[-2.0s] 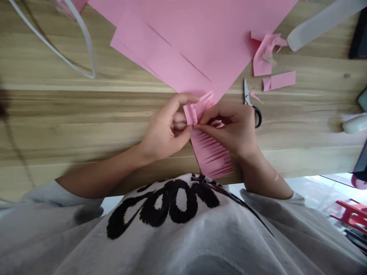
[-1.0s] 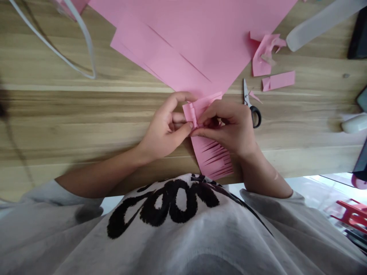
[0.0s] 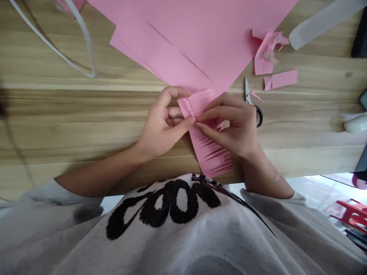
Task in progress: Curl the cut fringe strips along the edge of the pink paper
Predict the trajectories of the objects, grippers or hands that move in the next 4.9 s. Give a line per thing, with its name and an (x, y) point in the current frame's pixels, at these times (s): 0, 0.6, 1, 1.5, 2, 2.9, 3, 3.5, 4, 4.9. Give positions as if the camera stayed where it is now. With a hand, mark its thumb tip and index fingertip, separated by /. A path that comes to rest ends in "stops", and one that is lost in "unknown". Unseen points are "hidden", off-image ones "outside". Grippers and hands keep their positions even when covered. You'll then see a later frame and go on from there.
fringed pink paper strip: (202, 136) (202, 136) (203, 135) (205, 133) (203, 129) stops
right hand: (197, 123)/(199, 125) (197, 122)/(195, 124) (199, 121)/(197, 125) (203, 118)/(210, 121) (213, 105)/(212, 111) (204, 120)/(203, 119) (204, 121)/(200, 119) (201, 124)/(200, 116) (202, 122)/(202, 117) (205, 115)/(205, 109)

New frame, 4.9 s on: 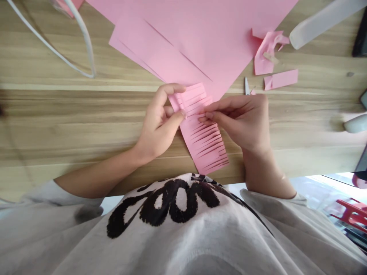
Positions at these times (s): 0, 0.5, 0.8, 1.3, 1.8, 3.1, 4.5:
left hand: (190, 109)/(185, 92) (191, 120)/(189, 95) (188, 123)/(188, 94) (188, 124)/(189, 94) (188, 123)/(188, 94) (190, 122)/(188, 95) (189, 125)/(192, 98)
right hand: (204, 115)/(204, 109) (202, 118)/(206, 115) (204, 115)/(204, 109) (201, 120)/(206, 114) (200, 123)/(200, 118) (198, 129)/(196, 120) (198, 122)/(204, 117)

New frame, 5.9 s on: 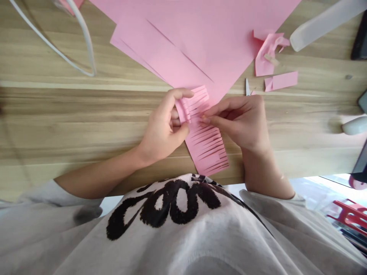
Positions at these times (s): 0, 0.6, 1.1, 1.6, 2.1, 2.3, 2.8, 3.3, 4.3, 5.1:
right hand: (203, 121)/(205, 115) (200, 122)/(206, 117) (206, 120)/(206, 115) (202, 123)/(202, 119) (204, 119)/(206, 117) (203, 121)/(206, 118) (205, 119)/(205, 115) (203, 120)/(207, 115) (204, 122)/(208, 121) (200, 125)/(203, 124)

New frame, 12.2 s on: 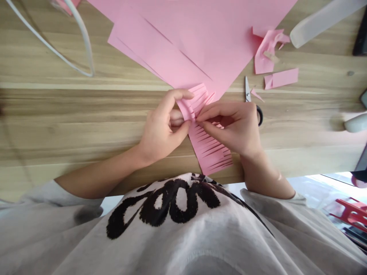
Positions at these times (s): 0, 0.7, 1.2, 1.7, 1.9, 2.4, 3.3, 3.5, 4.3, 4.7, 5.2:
fringed pink paper strip: (204, 133) (204, 136) (205, 140) (204, 140) (202, 137) (201, 129) (202, 126) stops
left hand: (194, 123)/(193, 101) (194, 129)/(196, 103) (199, 136)/(202, 106) (201, 128)/(203, 113) (197, 125)/(202, 120) (197, 117)/(197, 113) (198, 119)/(196, 107) (195, 116)/(194, 106) (193, 114)/(194, 106) (197, 112)/(189, 112) (192, 112)/(189, 111)
right hand: (202, 124)/(198, 124) (199, 126)/(202, 128) (193, 128)/(207, 130) (186, 131)/(207, 130) (188, 129)/(203, 128) (199, 112)/(207, 119) (223, 91)/(219, 104) (209, 102)/(214, 106) (209, 108)/(213, 101) (207, 113)/(209, 112) (197, 129)/(197, 131)

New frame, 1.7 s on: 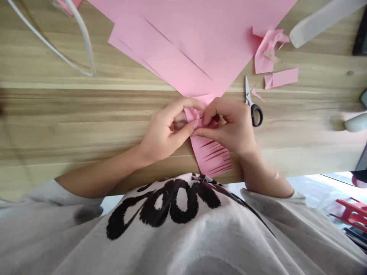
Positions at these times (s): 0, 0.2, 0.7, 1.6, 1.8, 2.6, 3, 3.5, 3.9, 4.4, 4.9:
fringed pink paper strip: (205, 139) (203, 137) (202, 129) (203, 126) stops
left hand: (201, 127)/(204, 113) (197, 124)/(202, 120) (198, 116)/(197, 113) (198, 119)/(197, 107) (196, 115)/(195, 106) (193, 113)/(194, 106) (198, 111)/(189, 111) (192, 112)/(189, 110) (191, 112)/(189, 111) (192, 112)/(190, 112) (195, 113)/(190, 113)
right hand: (186, 131)/(208, 130) (188, 129)/(204, 128) (199, 111)/(207, 118) (224, 90)/(219, 103) (209, 102)/(214, 105) (209, 107)/(214, 100) (207, 112)/(209, 112) (198, 128)/(198, 130) (197, 125)/(192, 125) (197, 127)/(197, 129) (202, 118)/(200, 115)

